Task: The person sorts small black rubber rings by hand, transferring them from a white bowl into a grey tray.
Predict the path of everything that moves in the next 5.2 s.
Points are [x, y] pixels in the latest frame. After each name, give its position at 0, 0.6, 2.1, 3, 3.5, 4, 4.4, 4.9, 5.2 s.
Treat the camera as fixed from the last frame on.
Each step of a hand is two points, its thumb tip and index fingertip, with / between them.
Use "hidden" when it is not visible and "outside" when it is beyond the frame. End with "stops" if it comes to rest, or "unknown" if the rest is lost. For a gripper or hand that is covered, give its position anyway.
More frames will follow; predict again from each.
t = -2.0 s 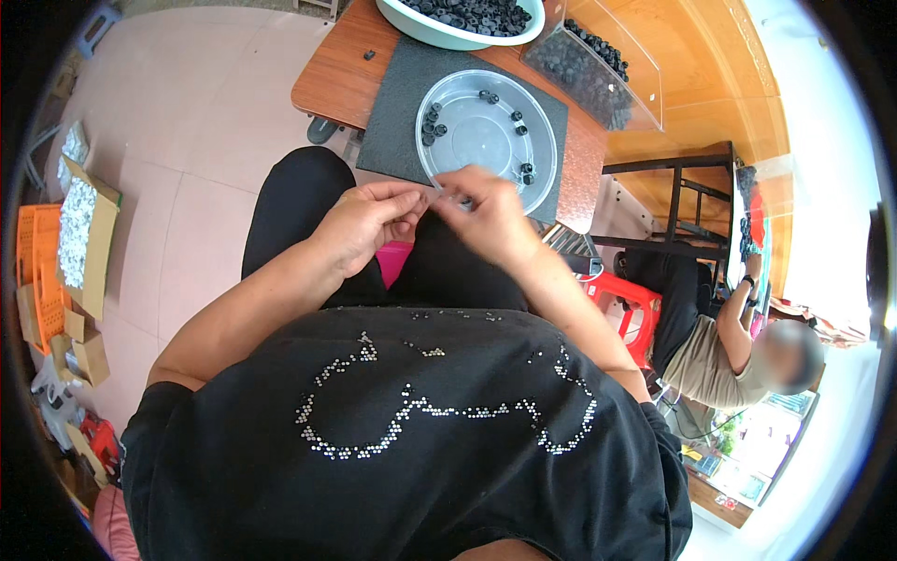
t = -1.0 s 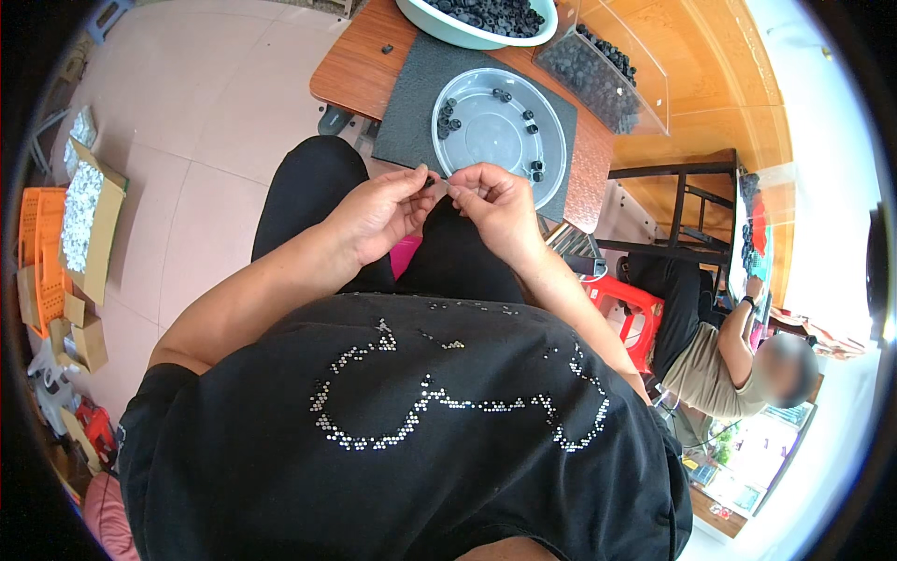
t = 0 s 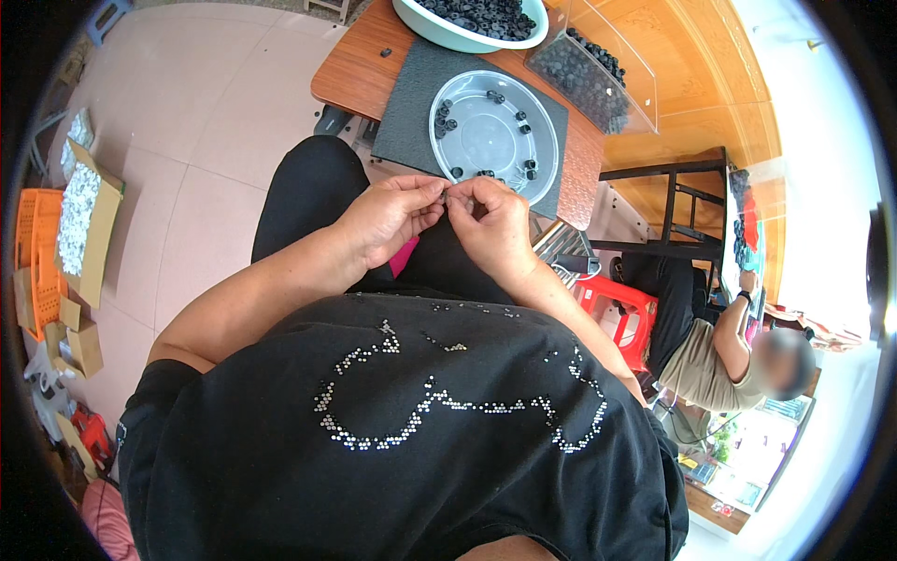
small black ring: [444, 195] [446, 199] [445, 184] [458, 190] [463, 196] [463, 198] [463, 197] [465, 201] [467, 204]
left hand: [442, 179]/[454, 185] [441, 183]/[456, 192] [434, 170]/[452, 171] [447, 179]/[467, 174] [450, 185]/[470, 179] [451, 188]/[470, 182] [452, 188]/[474, 181] [455, 191]/[477, 184] [459, 195]/[480, 189]
right hand: [459, 196]/[459, 192] [457, 197]/[456, 191] [448, 190]/[454, 168] [470, 198]/[478, 189] [464, 207]/[481, 188] [467, 212]/[482, 199] [471, 212]/[478, 205] [469, 212]/[480, 177] [471, 212]/[478, 180]

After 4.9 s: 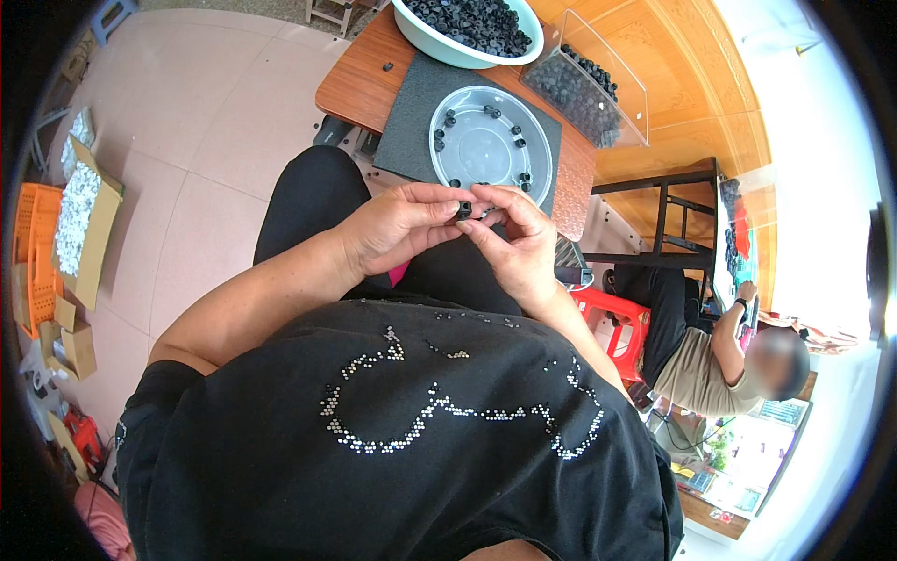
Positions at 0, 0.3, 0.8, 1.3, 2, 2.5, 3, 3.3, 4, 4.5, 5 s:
small black ring: [520, 143] [520, 143] [520, 143] [520, 143] [520, 143] [520, 143] [520, 143] [520, 143] [520, 143] [520, 143] [476, 172]
left hand: [455, 199]/[475, 193] [458, 203]/[478, 198] [461, 204]/[484, 201] [464, 208]/[481, 198] [463, 211]/[481, 199] [455, 211]/[479, 196] [457, 205]/[482, 204] [462, 208]/[482, 209] [450, 193]/[475, 193] [423, 186]/[433, 177] [415, 190]/[423, 183]
right hand: [467, 220]/[478, 186] [469, 220]/[477, 190] [471, 219]/[481, 188] [472, 215]/[474, 186] [470, 217]/[476, 187] [465, 220]/[474, 185] [465, 228]/[473, 186] [467, 228]/[474, 191] [464, 216]/[469, 185] [559, 126]/[556, 126] [517, 138]/[516, 130]

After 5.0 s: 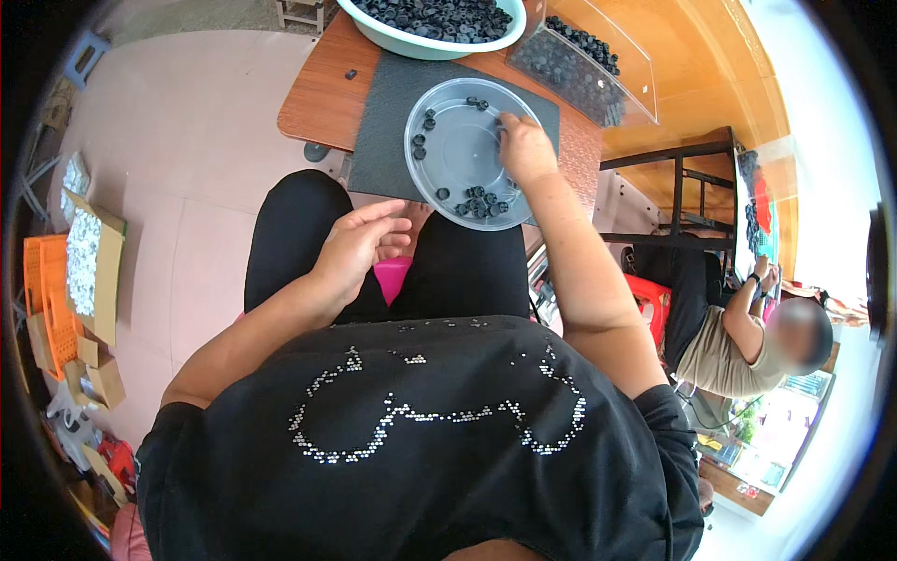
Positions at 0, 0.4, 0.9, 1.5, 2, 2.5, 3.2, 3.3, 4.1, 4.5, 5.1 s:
small black ring: [458, 187] [417, 224] [411, 230] [414, 217] [415, 221] [402, 228] [399, 224] [399, 226] [426, 246] [430, 251] [429, 254]
left hand: [395, 213]/[406, 200] [408, 216]/[422, 213] [410, 223]/[417, 215] [404, 211]/[418, 202] [409, 215]/[425, 206] [400, 210]/[412, 210] [401, 207]/[415, 208] [401, 207]/[414, 206] [421, 233]/[432, 235] [425, 244]/[435, 242] [427, 242]/[436, 242]
right hand: [510, 132]/[509, 123] [431, 226]/[428, 193] [519, 179]/[518, 174] [465, 203]/[464, 204] [491, 194]/[491, 192] [462, 154]/[456, 146] [443, 118]/[452, 116] [449, 130]/[458, 128] [441, 246]/[436, 235] [448, 256]/[445, 246] [452, 260]/[450, 253]

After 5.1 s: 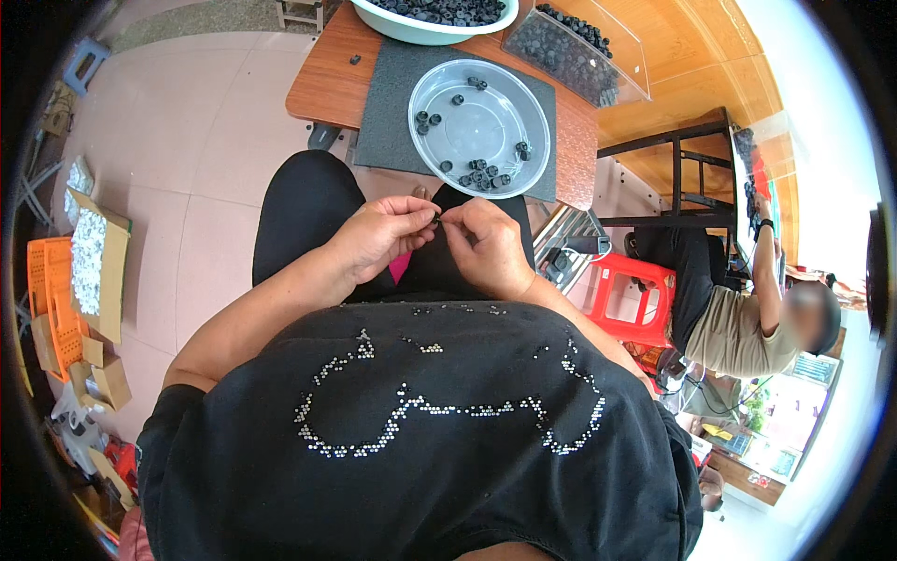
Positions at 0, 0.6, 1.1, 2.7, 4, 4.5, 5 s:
left hand: [432, 208]/[440, 209] [434, 210]/[441, 210] [432, 213]/[444, 214] [432, 211]/[460, 198] [431, 204]/[449, 192] [432, 210]/[448, 201] [432, 203]/[450, 193]

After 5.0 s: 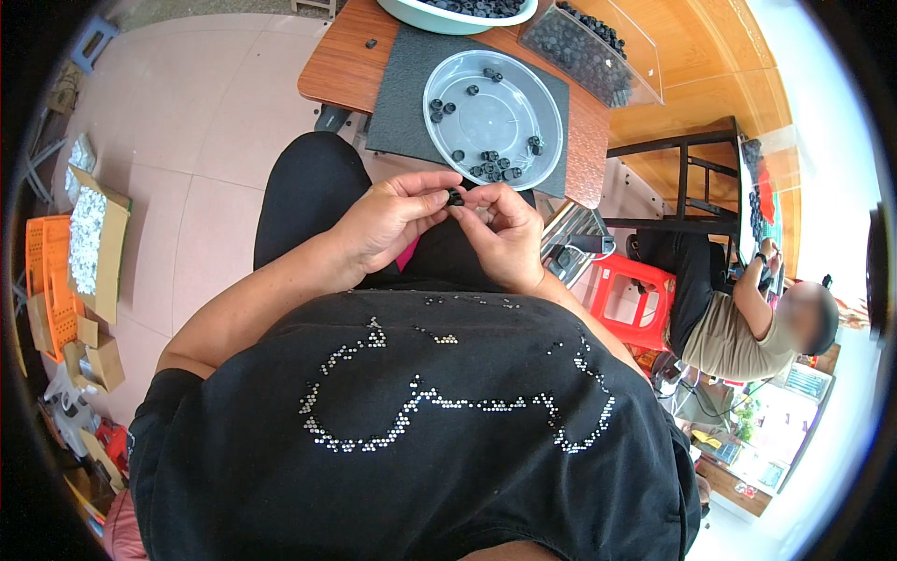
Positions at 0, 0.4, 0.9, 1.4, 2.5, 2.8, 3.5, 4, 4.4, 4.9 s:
right hand: [462, 209]/[468, 195] [465, 205]/[470, 190] [466, 203]/[470, 189] [466, 205]/[474, 191] [469, 205]/[476, 189] [465, 207]/[470, 193] [467, 209]/[468, 176] [465, 207]/[467, 170] [460, 209]/[455, 175] [472, 202]/[464, 170]

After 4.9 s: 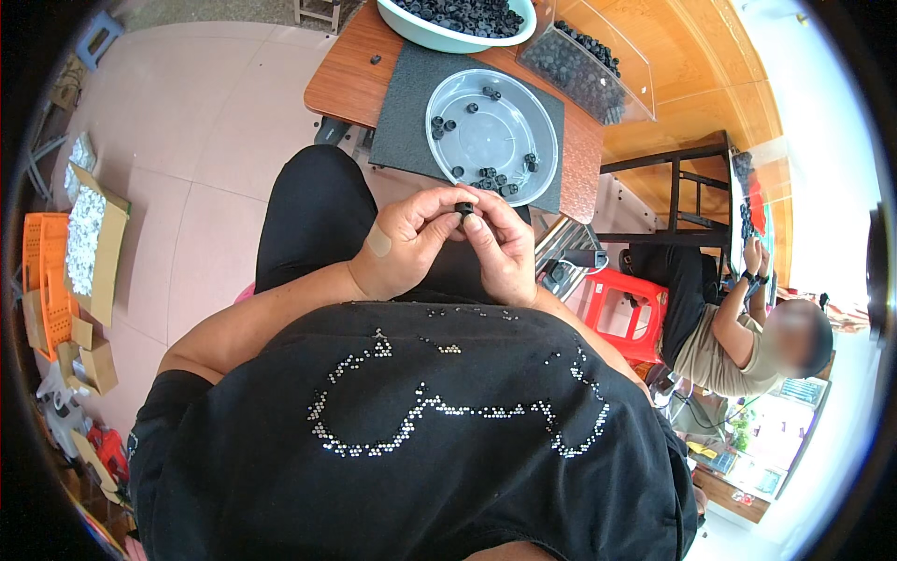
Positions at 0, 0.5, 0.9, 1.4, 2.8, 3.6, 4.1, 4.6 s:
small black ring: hidden hidden [488, 172] [488, 172] [490, 166] [439, 211] [432, 196] [443, 201]
left hand: [460, 213]/[476, 198] [458, 212]/[475, 200] [460, 215]/[478, 200] [456, 214]/[475, 198] [424, 209]/[438, 195] [437, 205]/[444, 207] [430, 191]/[443, 186] [440, 196]/[449, 189]
right hand: [471, 218]/[464, 186] [466, 223]/[466, 188] [469, 219]/[466, 190] [461, 217]/[460, 197] [488, 169]/[489, 158] [497, 182]/[496, 171] [506, 148]/[505, 147] [461, 200]/[464, 197]

